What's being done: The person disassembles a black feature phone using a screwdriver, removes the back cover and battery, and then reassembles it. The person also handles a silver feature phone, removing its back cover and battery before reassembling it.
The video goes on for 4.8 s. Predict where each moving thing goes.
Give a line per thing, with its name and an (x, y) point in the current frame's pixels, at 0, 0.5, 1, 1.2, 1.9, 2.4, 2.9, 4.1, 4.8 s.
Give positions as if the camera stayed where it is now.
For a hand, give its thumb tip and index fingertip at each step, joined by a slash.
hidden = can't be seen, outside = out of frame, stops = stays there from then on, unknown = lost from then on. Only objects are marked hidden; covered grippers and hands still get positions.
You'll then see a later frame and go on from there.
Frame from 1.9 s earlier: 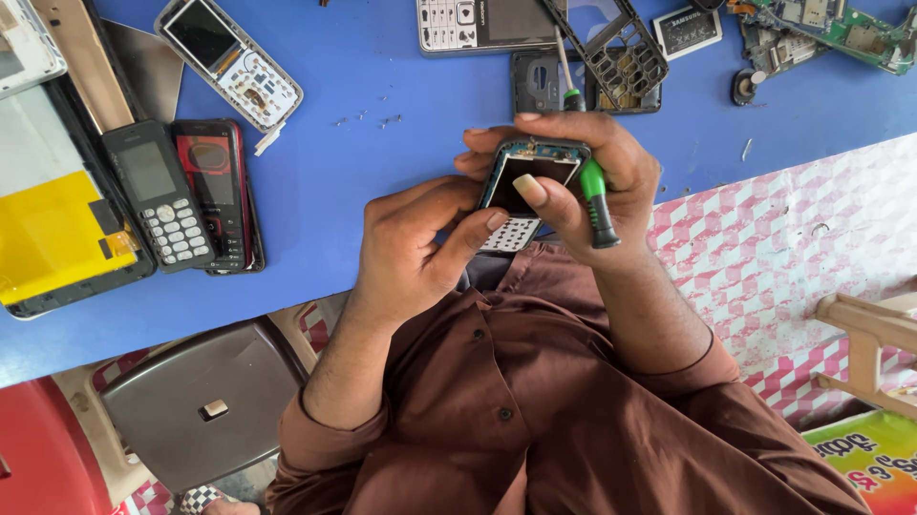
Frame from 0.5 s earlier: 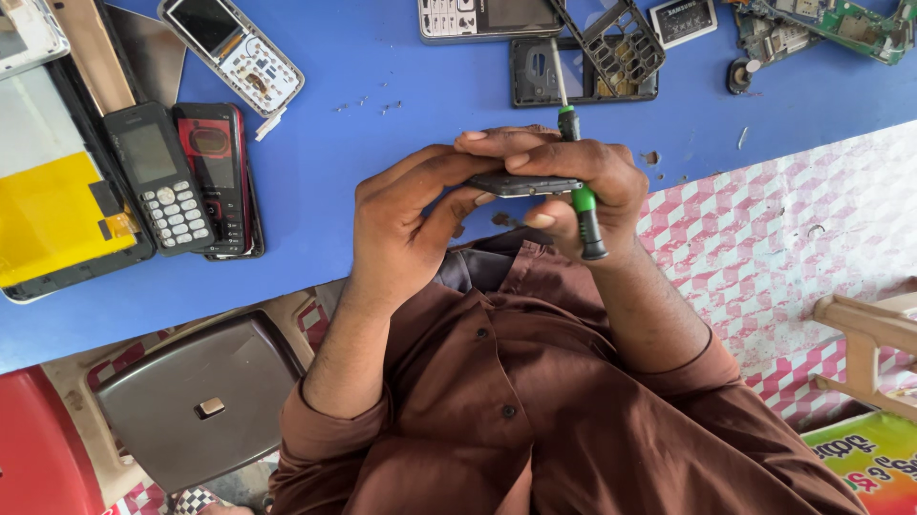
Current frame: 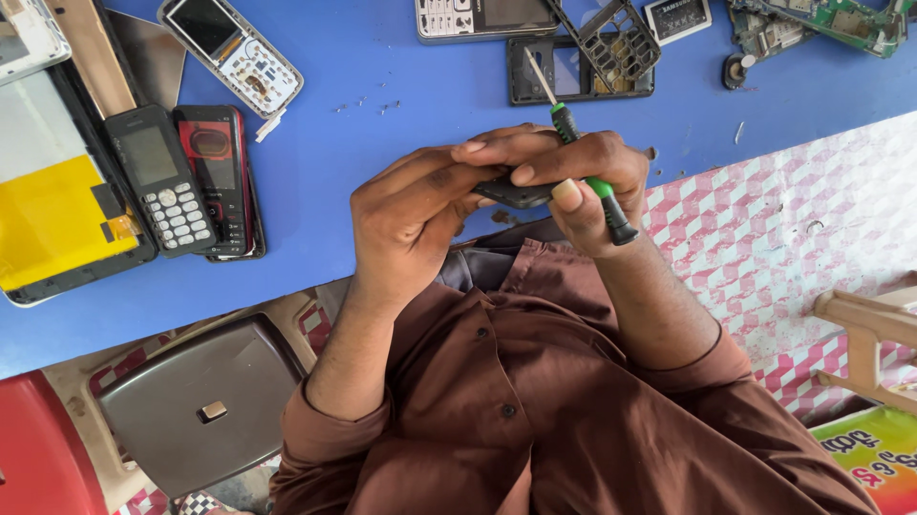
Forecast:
feature phone body with screen: (513, 192) (454, 143) (361, 130) (376, 127) (402, 112) (392, 152) (387, 121) (401, 165) (476, 196)
green and black screwdriver: (583, 153) (656, 150) (682, 63) (689, 52) (737, 87) (574, 238) (527, 201) (538, 186) (595, 150)
black phone front cover: (602, 26) (602, 26) (596, 26) (599, 22) (605, 48) (441, 125) (404, 113) (412, 154) (482, 182)
left hand: (487, 186)/(492, 165) (442, 171)/(424, 152) (362, 130)/(351, 120) (371, 139)/(370, 122) (409, 136)/(400, 113) (420, 174)/(383, 164) (432, 186)/(340, 65) (452, 198)/(348, 103) (481, 211)/(460, 185)
right hand: (568, 189)/(529, 177) (662, 151)/(612, 90) (576, 88)/(642, 30) (591, 77)/(638, 30) (612, 118)/(682, 56) (487, 195)/(501, 204) (451, 225)/(452, 203) (450, 245)/(465, 191) (498, 201)/(519, 164)

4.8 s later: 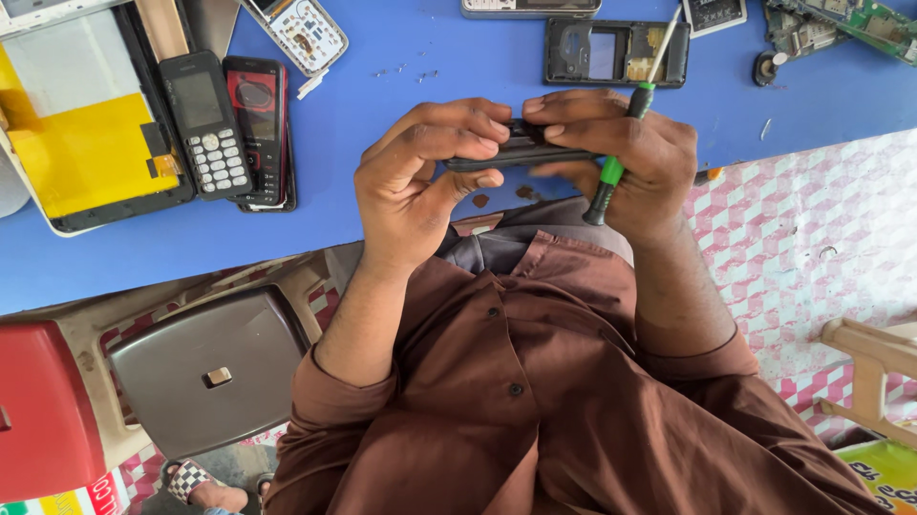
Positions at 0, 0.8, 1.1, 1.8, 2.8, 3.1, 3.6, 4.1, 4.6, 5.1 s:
feature phone body with screen: (513, 153) (522, 142) (525, 146) (525, 111) (537, 141) (546, 143) (527, 155) (525, 157) (529, 159) (503, 109)
green and black screwdriver: (632, 117) (666, 109) (671, 108) (678, 70) (661, 98) (653, 101) (643, 115) (634, 116) (642, 120) (683, 103)
black phone front cover: (519, 142) (523, 133) (526, 137) (528, 110) (537, 137) (546, 139) (527, 154) (525, 160) (529, 164) (510, 126)
left hand: (517, 165)/(501, 136) (493, 171)/(473, 137) (498, 180)/(478, 143) (477, 145)/(444, 64) (497, 147)/(502, 125) (503, 154)/(509, 133) (524, 164)/(519, 129) (519, 178)/(509, 146) (522, 174)/(512, 145) (494, 148)/(479, 129)
right hand: (532, 163)/(556, 128) (575, 164)/(595, 129) (584, 160)/(601, 135) (582, 106)/(626, 47) (585, 148)/(596, 123) (564, 165)/(591, 127) (545, 167)/(571, 140) (533, 181)/(562, 141) (545, 186)/(576, 142) (748, 131)/(656, 90)

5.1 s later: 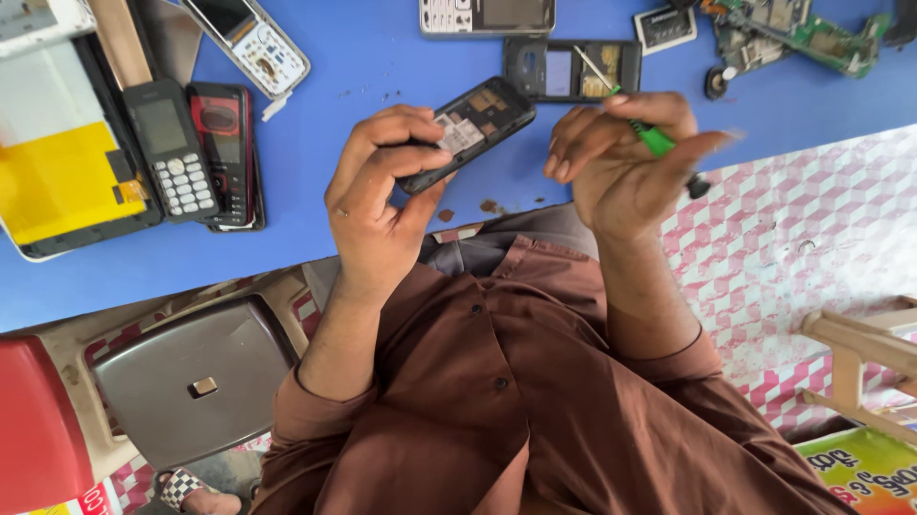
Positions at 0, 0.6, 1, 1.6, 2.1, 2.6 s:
feature phone body with screen: (466, 133) (457, 161) (451, 158) (461, 166) (457, 168) (436, 162)
green and black screwdriver: (640, 124) (592, 115) (555, 123) (538, 136) (539, 147) (512, 163)
black phone front cover: (474, 149) (459, 174) (452, 168) (462, 176) (461, 182) hidden
left hand: (460, 169)/(442, 155) (442, 186)/(429, 157) (439, 181)/(419, 155) (459, 186)/(441, 162) (456, 196)/(440, 173) (419, 202)/(412, 176)
right hand: (703, 153)/(614, 112) (562, 125)/(553, 118) (485, 191)/(503, 138) (468, 190)/(489, 153) (468, 190)/(492, 163) (459, 200)/(477, 177)

